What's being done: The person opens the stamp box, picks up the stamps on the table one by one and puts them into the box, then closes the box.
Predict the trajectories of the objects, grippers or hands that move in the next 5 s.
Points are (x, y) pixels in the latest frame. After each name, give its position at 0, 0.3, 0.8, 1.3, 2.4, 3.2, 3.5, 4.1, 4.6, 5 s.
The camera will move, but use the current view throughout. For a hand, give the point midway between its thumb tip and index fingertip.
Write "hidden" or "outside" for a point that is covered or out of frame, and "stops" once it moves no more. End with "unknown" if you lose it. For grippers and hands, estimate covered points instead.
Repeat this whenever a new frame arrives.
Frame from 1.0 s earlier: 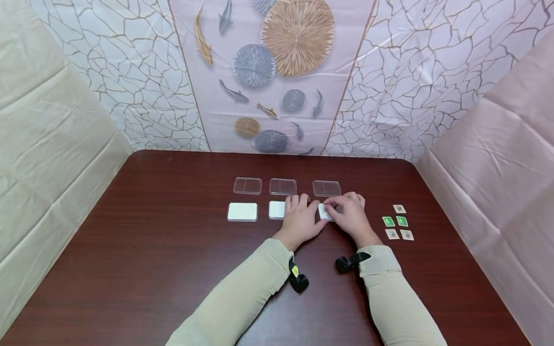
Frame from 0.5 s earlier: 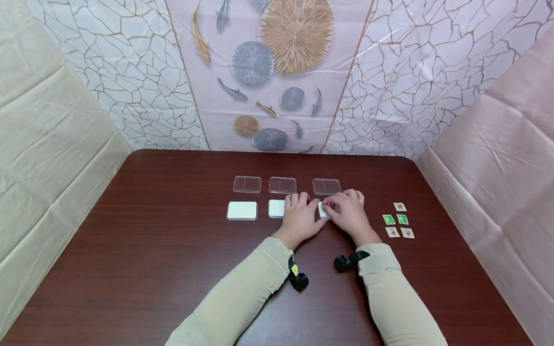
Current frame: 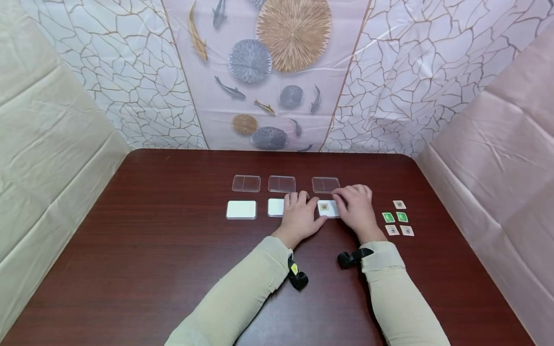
cream stamp with brown picture: (399, 204) (399, 204) (399, 204) (400, 204) (371, 200) (339, 205) stops
left hand: (327, 208) (327, 208) (327, 208) (327, 208) (327, 208) (327, 208) (327, 208) (327, 207) (317, 205) (292, 205)
right hand: (339, 195) (380, 192) (407, 198) (404, 201) (379, 196) (346, 202) (343, 203) (344, 203) (345, 203) (348, 201)

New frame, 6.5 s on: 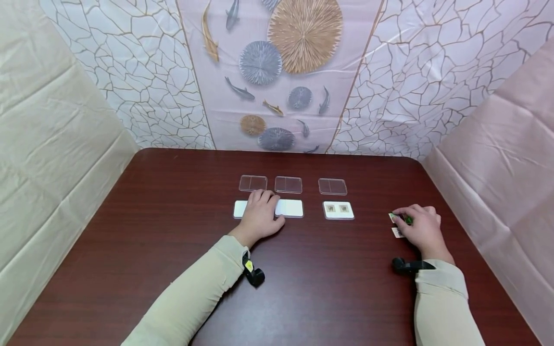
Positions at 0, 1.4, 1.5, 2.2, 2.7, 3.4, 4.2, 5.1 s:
green stamp: (394, 218) (359, 203) (350, 201) (295, 202) (284, 205) stops
right hand: (398, 215) (364, 199) (356, 199) (301, 199) (289, 198) (287, 199) (328, 196) (413, 213)

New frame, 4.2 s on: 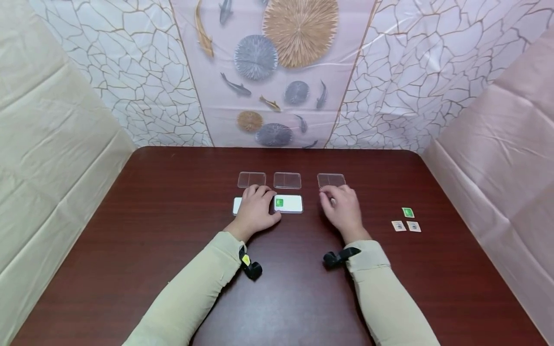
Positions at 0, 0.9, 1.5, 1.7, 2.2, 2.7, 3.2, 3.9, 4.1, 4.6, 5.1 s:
green stamp: (408, 212) (406, 211) (406, 211) (406, 211) (403, 211) (388, 202) (346, 198) (302, 197) (294, 200) stops
right hand: (327, 192) (412, 207) (411, 208) (412, 208) (410, 206) (397, 198) (355, 193) (311, 194) (303, 196) stops

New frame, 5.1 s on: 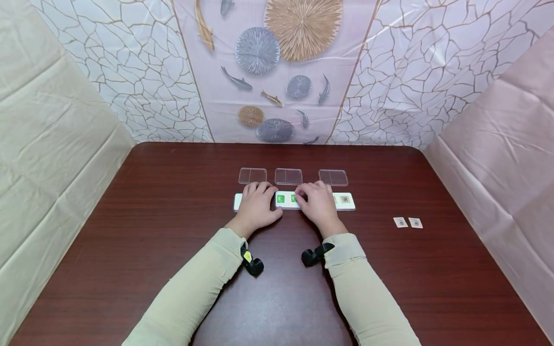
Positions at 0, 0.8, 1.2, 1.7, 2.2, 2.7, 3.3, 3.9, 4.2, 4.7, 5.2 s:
cream stamp with dark picture: (401, 222) (401, 222) (401, 222) (401, 222) (401, 222) (401, 222) (396, 219) (398, 218) (391, 214) (352, 203) (312, 195)
left hand: (284, 198) (284, 198) (278, 199) (261, 200) (251, 200) stops
right hand: (302, 194) (301, 193) (308, 193) (330, 195) (373, 202) (402, 215) (400, 217) (402, 213) (397, 209) (360, 200) (319, 192)

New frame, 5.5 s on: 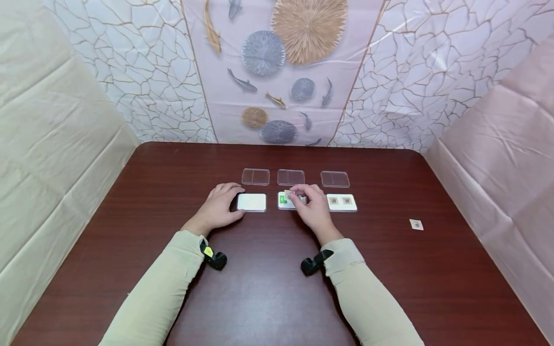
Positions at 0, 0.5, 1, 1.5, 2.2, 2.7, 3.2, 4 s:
cream stamp with dark picture: (288, 195) (256, 196) (247, 199) stops
right hand: (296, 192) (265, 191) (253, 194) (250, 194) (249, 194) (280, 192) (360, 196) (418, 218)

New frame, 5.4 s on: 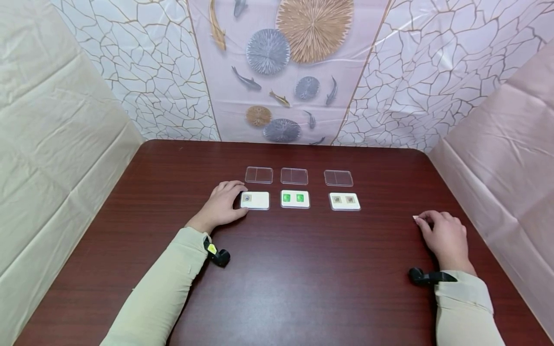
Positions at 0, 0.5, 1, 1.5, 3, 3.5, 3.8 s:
cream stamp with dark picture: (416, 218) (408, 214) (377, 198) (333, 190) (260, 198) stops
right hand: (422, 218) (413, 211) (386, 198) (344, 189) (266, 194) stops

